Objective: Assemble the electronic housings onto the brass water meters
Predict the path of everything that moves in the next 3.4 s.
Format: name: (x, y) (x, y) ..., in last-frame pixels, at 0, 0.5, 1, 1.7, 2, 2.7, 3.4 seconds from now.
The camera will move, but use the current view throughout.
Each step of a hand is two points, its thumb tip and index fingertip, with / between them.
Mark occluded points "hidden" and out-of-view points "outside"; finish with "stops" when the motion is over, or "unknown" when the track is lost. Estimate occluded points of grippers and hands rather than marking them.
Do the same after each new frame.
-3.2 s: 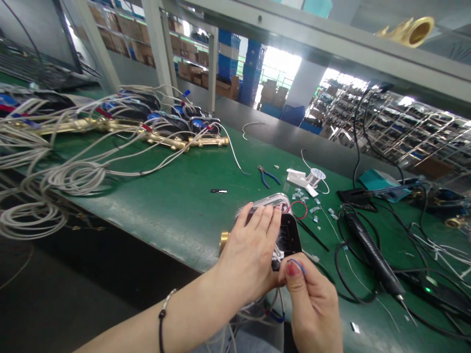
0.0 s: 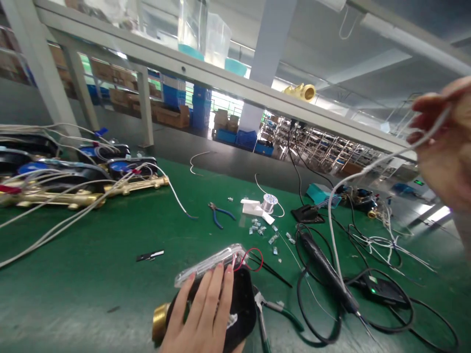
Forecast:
brass water meter with black housing: (210, 314) (207, 309) (205, 304) (215, 286) (224, 307) (225, 339) (186, 340)
clear plastic lid with circuit board: (210, 264) (210, 264) (210, 264) (168, 257) (157, 293) outside (208, 262)
short white cable piece: (372, 167) (288, 160) (285, 198) stops
right hand: (451, 80)/(402, 93) (314, 141)/(311, 140) (285, 204)/(288, 200) (254, 315)/(248, 302) (218, 346)/(218, 324) outside (205, 342)/(190, 345)

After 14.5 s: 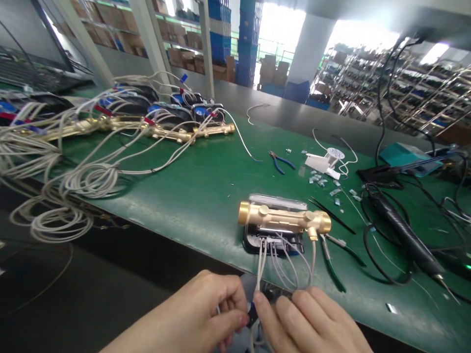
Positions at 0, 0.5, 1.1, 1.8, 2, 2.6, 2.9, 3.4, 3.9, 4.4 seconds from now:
small black cable clamp strip: (251, 315) (261, 275) (271, 247) (271, 245) (270, 245) (272, 244) (273, 245) (274, 246) (274, 243) (276, 243)
tiny metal screw: hidden hidden (231, 182) (231, 182) (231, 182) (231, 182) (231, 182) (230, 180) (239, 169) hidden
left hand: (244, 319)/(240, 334) (253, 270)/(257, 274) (243, 266)/(262, 249) (250, 261)/(265, 245) (248, 264)/(263, 247) (246, 264)/(262, 244) (247, 261)/(263, 244) (251, 243)/(258, 245) (250, 257)/(264, 245) (254, 257)/(264, 244)
right hand: (275, 313)/(258, 300) (280, 280)/(268, 266) (284, 266)/(275, 250) (279, 266)/(275, 243) (280, 268)/(276, 244) (290, 234)/(280, 218) (245, 175)/(241, 177) (229, 182)/(231, 180) (240, 170)/(242, 173) (278, 243)/(275, 249)

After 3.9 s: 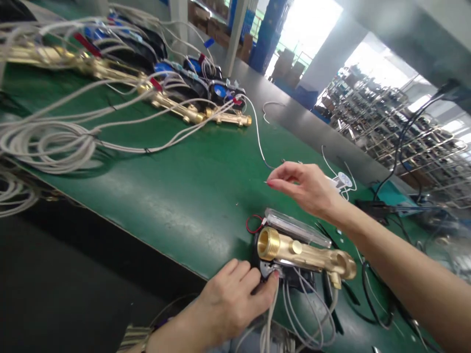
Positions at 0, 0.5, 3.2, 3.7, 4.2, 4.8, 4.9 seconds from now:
black electric screwdriver: (396, 273) (396, 273) outside (464, 308) (423, 325) (413, 315) (413, 315)
right hand: (269, 186)/(269, 189) (306, 289)/(298, 292) outside/(460, 259) unknown

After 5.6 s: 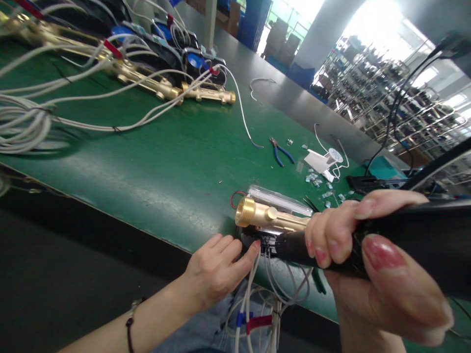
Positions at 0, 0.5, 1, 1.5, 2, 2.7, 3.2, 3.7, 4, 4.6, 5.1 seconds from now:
black electric screwdriver: (375, 245) (451, 280) hidden outside hidden hidden (439, 300) (374, 273) (356, 276) (465, 250) outside
tiny metal screw: (220, 181) (220, 181) (218, 182) (219, 209) (269, 250) hidden hidden hidden hidden hidden hidden
left hand: (247, 260)/(258, 247) (221, 228)/(228, 219) (217, 184)/(218, 186) (215, 210)/(215, 214) (254, 254)/(264, 251) (253, 260)/(272, 249) (260, 256)/(249, 283) (260, 258)/(251, 285) (259, 259)/(252, 286) (258, 258)/(248, 285) (259, 283)/(274, 256)

